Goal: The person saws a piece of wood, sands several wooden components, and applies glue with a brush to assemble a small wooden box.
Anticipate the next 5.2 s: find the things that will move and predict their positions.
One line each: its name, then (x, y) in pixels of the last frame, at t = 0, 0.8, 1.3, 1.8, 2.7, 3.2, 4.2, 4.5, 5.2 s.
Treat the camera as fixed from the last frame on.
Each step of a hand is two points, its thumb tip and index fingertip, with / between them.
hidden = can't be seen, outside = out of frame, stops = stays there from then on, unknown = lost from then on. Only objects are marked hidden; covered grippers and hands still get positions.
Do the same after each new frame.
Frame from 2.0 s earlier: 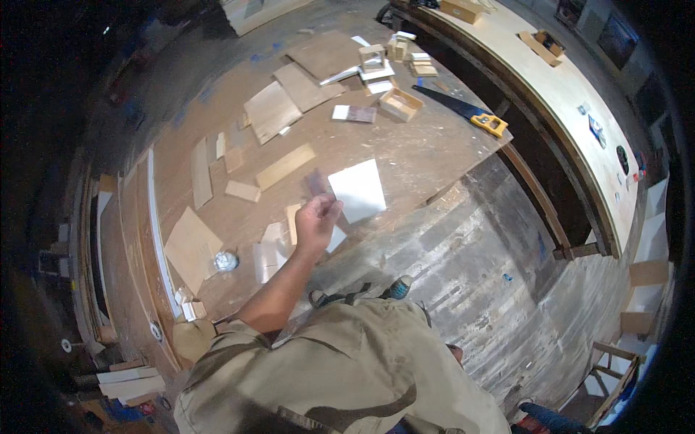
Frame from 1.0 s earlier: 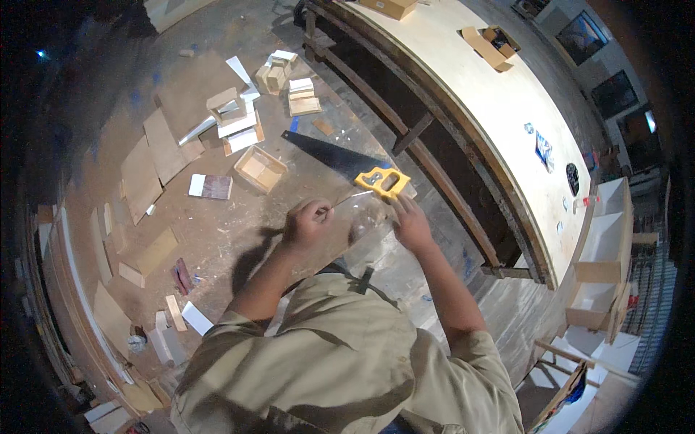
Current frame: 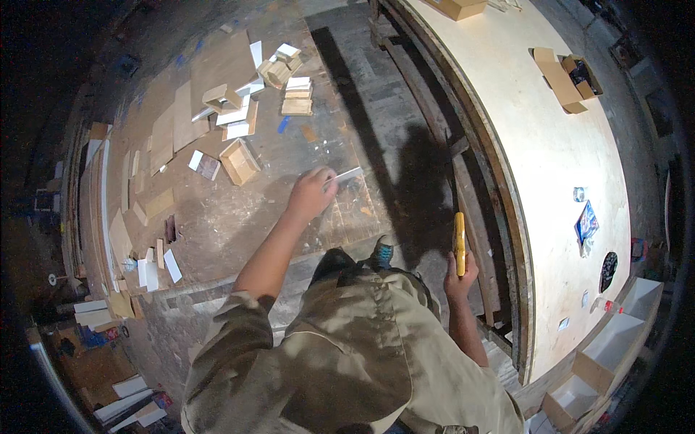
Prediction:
small white-faced plywood panel: (345, 176) (361, 186) (361, 190) (365, 190) stops
hand saw with yellow handle: (458, 217) (440, 223) (446, 222) (392, 208) (378, 212) stops
left hand: (334, 183)/(331, 177) (360, 202)/(360, 198) (352, 177)/(351, 176) (353, 179)/(352, 175) (356, 182)/(357, 178) (357, 181)/(351, 168) (367, 206)/(361, 181) (368, 204)/(362, 180) (362, 208)/(361, 180)
right hand: (452, 253)/(456, 256) (439, 262)/(445, 264) (443, 261)/(448, 266) (395, 252)/(403, 255) (379, 252)/(387, 253) (380, 252)/(388, 254) (381, 249)/(396, 227) stops

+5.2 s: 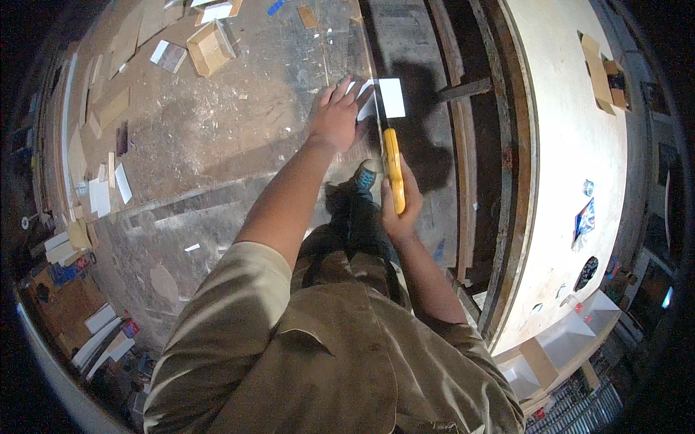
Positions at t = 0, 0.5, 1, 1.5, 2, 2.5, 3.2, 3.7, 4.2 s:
hand saw with yellow handle: (388, 130) (387, 132) (389, 138) (388, 136) (383, 132) (386, 139) (387, 143) (385, 135) (387, 152)
left hand: (360, 121)/(367, 86) (364, 120)/(369, 85) (366, 119)/(369, 86) (358, 125)/(355, 102) (365, 118)/(368, 86) (364, 117)/(369, 83) (354, 122)/(356, 96) (359, 118)/(363, 88) (366, 115)/(367, 85)
right hand: (386, 181)/(401, 157) (386, 183)/(401, 158) (386, 187)/(403, 162) (384, 188)/(400, 164) (381, 189)/(397, 163) (382, 196)/(399, 170) (381, 194)/(397, 172) (381, 188)/(396, 166) (382, 200)/(397, 176)

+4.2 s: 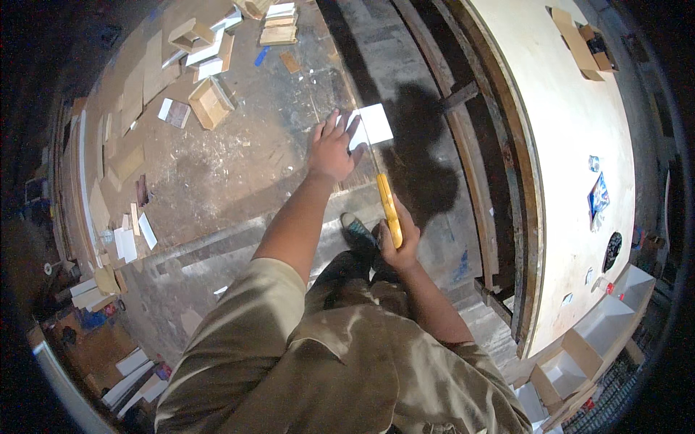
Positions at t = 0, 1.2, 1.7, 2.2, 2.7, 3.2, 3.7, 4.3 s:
hand saw with yellow handle: (380, 174) (381, 170) (381, 171) (380, 171) (382, 169) (382, 165) (382, 168) (383, 157)
right hand: (384, 220)/(394, 194) (386, 219)/(396, 195) (393, 224)/(396, 200) (394, 221)/(395, 198) (398, 218)/(397, 195) (398, 214)/(397, 192) (399, 218)/(398, 195) (400, 213)/(397, 194)

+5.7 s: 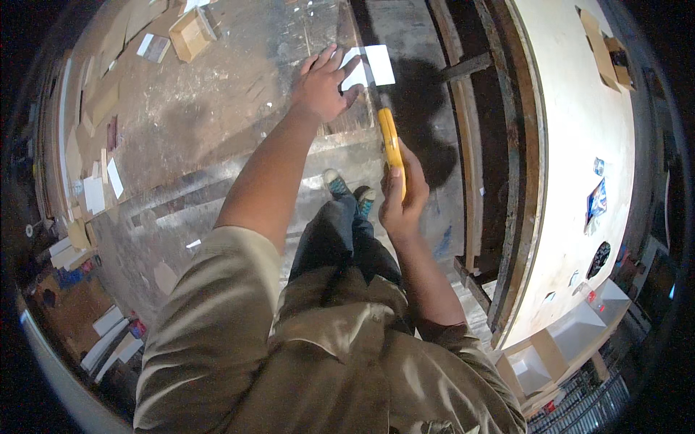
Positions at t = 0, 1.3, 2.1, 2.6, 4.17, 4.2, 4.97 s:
hand saw with yellow handle: (382, 110) (386, 113) (388, 129) (387, 126) (376, 106) (376, 107) (389, 88)
right hand: (393, 174)/(395, 151) (399, 176)/(398, 152) (396, 190)/(407, 164) (402, 190)/(397, 168) (376, 174)/(389, 144) (376, 174)/(388, 144) (408, 143)/(414, 115)

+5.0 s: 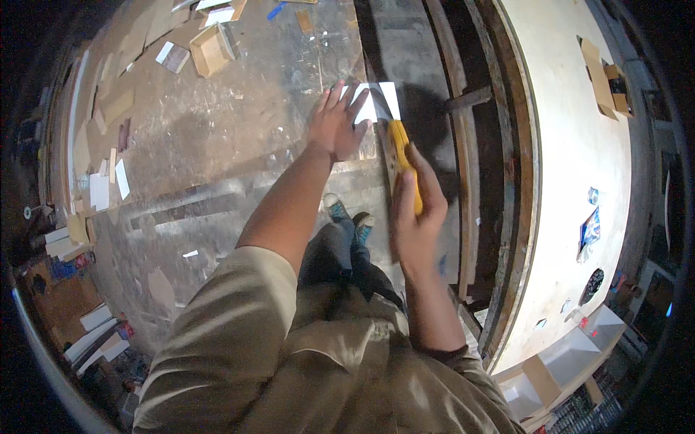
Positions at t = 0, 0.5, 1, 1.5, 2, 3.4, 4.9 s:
small white-faced plywood panel: (371, 103) (376, 103) (370, 102) (372, 106) (373, 111) (373, 111) (376, 117)
hand saw with yellow handle: (391, 123) (391, 134) (391, 139) (385, 148) (390, 154) (393, 103) (392, 117)
left hand: (367, 121)/(367, 88) (365, 121)/(366, 90) (360, 121)/(358, 89) (352, 96)/(345, 73) (345, 90)/(333, 66) (350, 94)/(337, 68) (346, 94)/(338, 72)
right hand: (404, 174)/(411, 148) (400, 191)/(413, 162) (397, 199)/(409, 170) (386, 212)/(404, 179) (397, 227)/(412, 189) (410, 151)/(418, 129) (405, 177)/(412, 153)

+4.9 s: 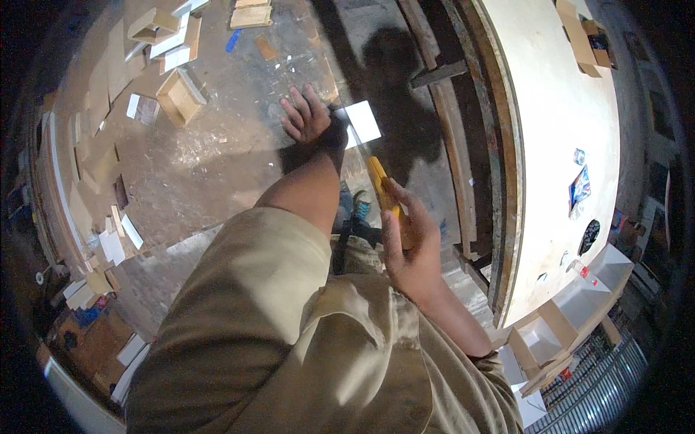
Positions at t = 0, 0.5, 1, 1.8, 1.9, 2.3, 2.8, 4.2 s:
hand saw with yellow handle: (370, 159) (376, 163) (385, 168) (387, 175) (386, 167) (386, 181) (394, 188) (394, 201)
right hand: (389, 217)/(393, 187) (399, 224)/(401, 192) (405, 226)/(407, 195) (408, 229)/(410, 198) (414, 225)/(416, 196) (408, 238)/(411, 208) (420, 248)/(422, 217) (413, 267)/(422, 229)

